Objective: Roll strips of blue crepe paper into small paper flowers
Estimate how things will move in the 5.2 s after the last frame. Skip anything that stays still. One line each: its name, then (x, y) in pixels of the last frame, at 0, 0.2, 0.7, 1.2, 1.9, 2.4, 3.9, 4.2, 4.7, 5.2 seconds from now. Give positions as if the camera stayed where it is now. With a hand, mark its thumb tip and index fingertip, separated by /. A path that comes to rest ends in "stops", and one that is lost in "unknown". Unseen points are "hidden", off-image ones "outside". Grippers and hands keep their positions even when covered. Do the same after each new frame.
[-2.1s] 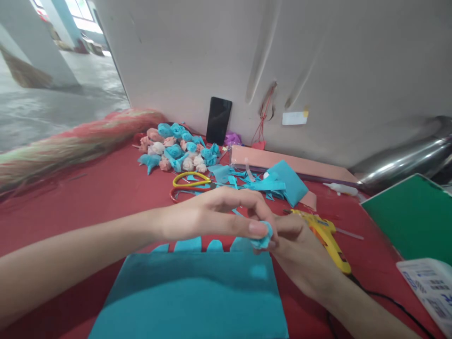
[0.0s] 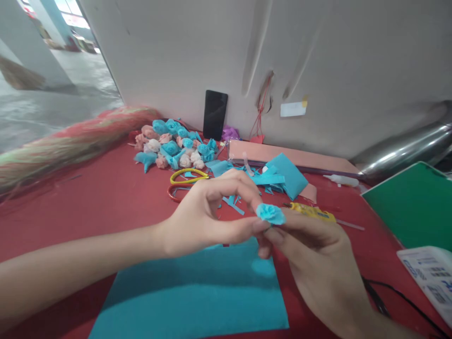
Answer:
blue crepe paper flower: (270, 215) (273, 219) (272, 222) (274, 215) (240, 281) (242, 316) (240, 314) (237, 261) (278, 210) (276, 252)
blue crepe paper petal: (185, 242) (185, 242) (185, 242) (185, 242) (185, 242) hidden hidden (215, 226) (252, 211) (260, 221)
left hand: (267, 224)/(261, 225) (268, 226)/(263, 226) (261, 231)/(260, 233) (270, 225)/(266, 219) (188, 226)/(199, 234) (204, 242)/(213, 237) (209, 228)/(210, 238) (207, 212)/(212, 221) (258, 214)/(267, 217) (264, 253)/(279, 258)
right hand: (258, 231)/(263, 223) (254, 236)/(264, 227) (252, 234)/(253, 235) (260, 229)/(261, 234) (244, 303)/(242, 298) (246, 336)/(245, 330) (246, 335)/(244, 328) (235, 275)/(231, 278) (259, 221)/(263, 225) (250, 252)/(256, 264)

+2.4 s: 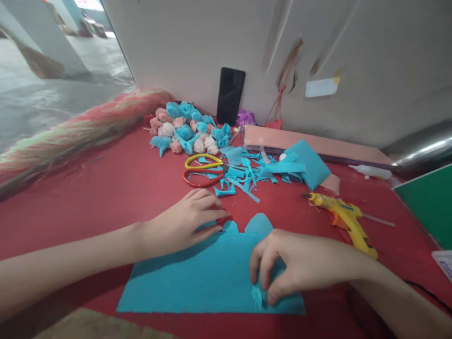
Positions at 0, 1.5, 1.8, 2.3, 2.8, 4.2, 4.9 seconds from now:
blue crepe paper flower: (258, 297) (256, 295) (258, 246) (313, 195) (312, 240) (302, 267) (322, 259)
blue crepe paper petal: hidden hidden (234, 211) (285, 193) (294, 205) hidden (296, 195)
left hand: (219, 226)/(228, 222) (224, 213)/(225, 222) (224, 197)/(229, 205) (288, 198)/(299, 202) (294, 240)/(318, 247) (284, 269)/(307, 282) (287, 215)/(331, 180)
right hand: (263, 316)/(261, 310) (263, 315)/(260, 308) (256, 259)/(254, 262) (287, 207)/(294, 211) (279, 238)/(288, 251) (278, 303)/(275, 276) (302, 242)/(308, 238)

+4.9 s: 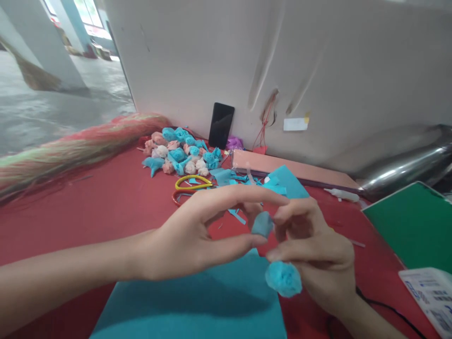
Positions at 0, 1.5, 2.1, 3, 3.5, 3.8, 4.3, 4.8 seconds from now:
blue crepe paper flower: (284, 278) (271, 244) (270, 242) (274, 219) (268, 225) (264, 225) stops
left hand: (261, 239)/(288, 212) (262, 238)/(279, 253) (262, 244)/(279, 251) (272, 228)/(256, 224) (282, 235)/(248, 228) (266, 230)/(239, 221) (260, 230)/(238, 219) (263, 234)/(238, 218)
right hand: (272, 263)/(272, 259) (259, 237)/(256, 245) (252, 236)/(257, 237) (264, 231)/(262, 235) (259, 240)/(259, 246) (250, 244)/(255, 239) (252, 240)/(250, 246) (257, 235)/(253, 237)

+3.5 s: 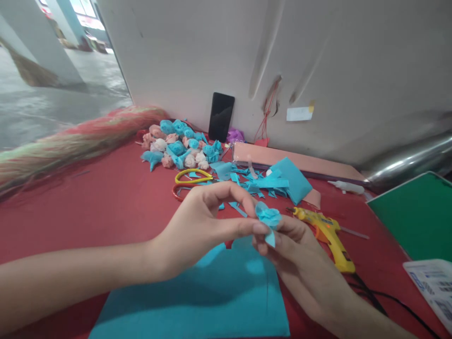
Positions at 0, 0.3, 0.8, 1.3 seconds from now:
left hand: (286, 228)/(249, 221) (268, 222)/(239, 214) (262, 222)/(238, 212) (265, 227)/(238, 210)
right hand: (261, 233)/(260, 240) (251, 237)/(257, 232) (254, 233)/(251, 239) (259, 228)/(254, 230)

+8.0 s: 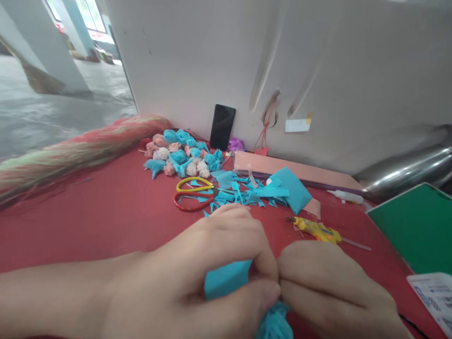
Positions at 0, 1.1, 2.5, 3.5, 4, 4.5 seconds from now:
blue crepe paper flower: (275, 324) (266, 249) (245, 253) (243, 253) (253, 240) (266, 225)
left hand: (271, 281)/(261, 304) (249, 231)/(271, 232) (240, 261)/(274, 239) (247, 260)/(275, 241) (253, 251)/(270, 225) (263, 231)/(265, 211)

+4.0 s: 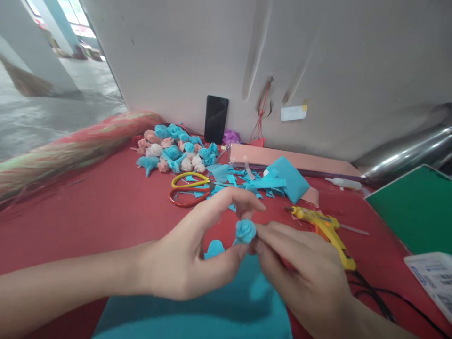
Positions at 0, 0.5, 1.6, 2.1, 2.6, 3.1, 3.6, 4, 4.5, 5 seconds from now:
blue crepe paper flower: (245, 232) (258, 215) (247, 248) (266, 234) (265, 246) (263, 241) (263, 243) (268, 249) (269, 254) (267, 249)
left hand: (245, 242)/(262, 215) (255, 221)/(257, 201) (249, 250)/(265, 241) (246, 235)/(250, 236) (259, 251)/(257, 260) (259, 274)/(277, 286) (256, 239)/(246, 244) (252, 239)/(244, 246) (251, 236)/(248, 245) (262, 250)/(255, 232)
right hand: (260, 235)/(248, 253) (254, 224)/(250, 258) (233, 261)/(224, 294) (254, 246)/(238, 271) (253, 251)/(219, 291) (253, 250)/(232, 291) (255, 245)/(242, 285) (263, 256)/(240, 292) (266, 255)/(250, 305) (255, 257)/(223, 294)

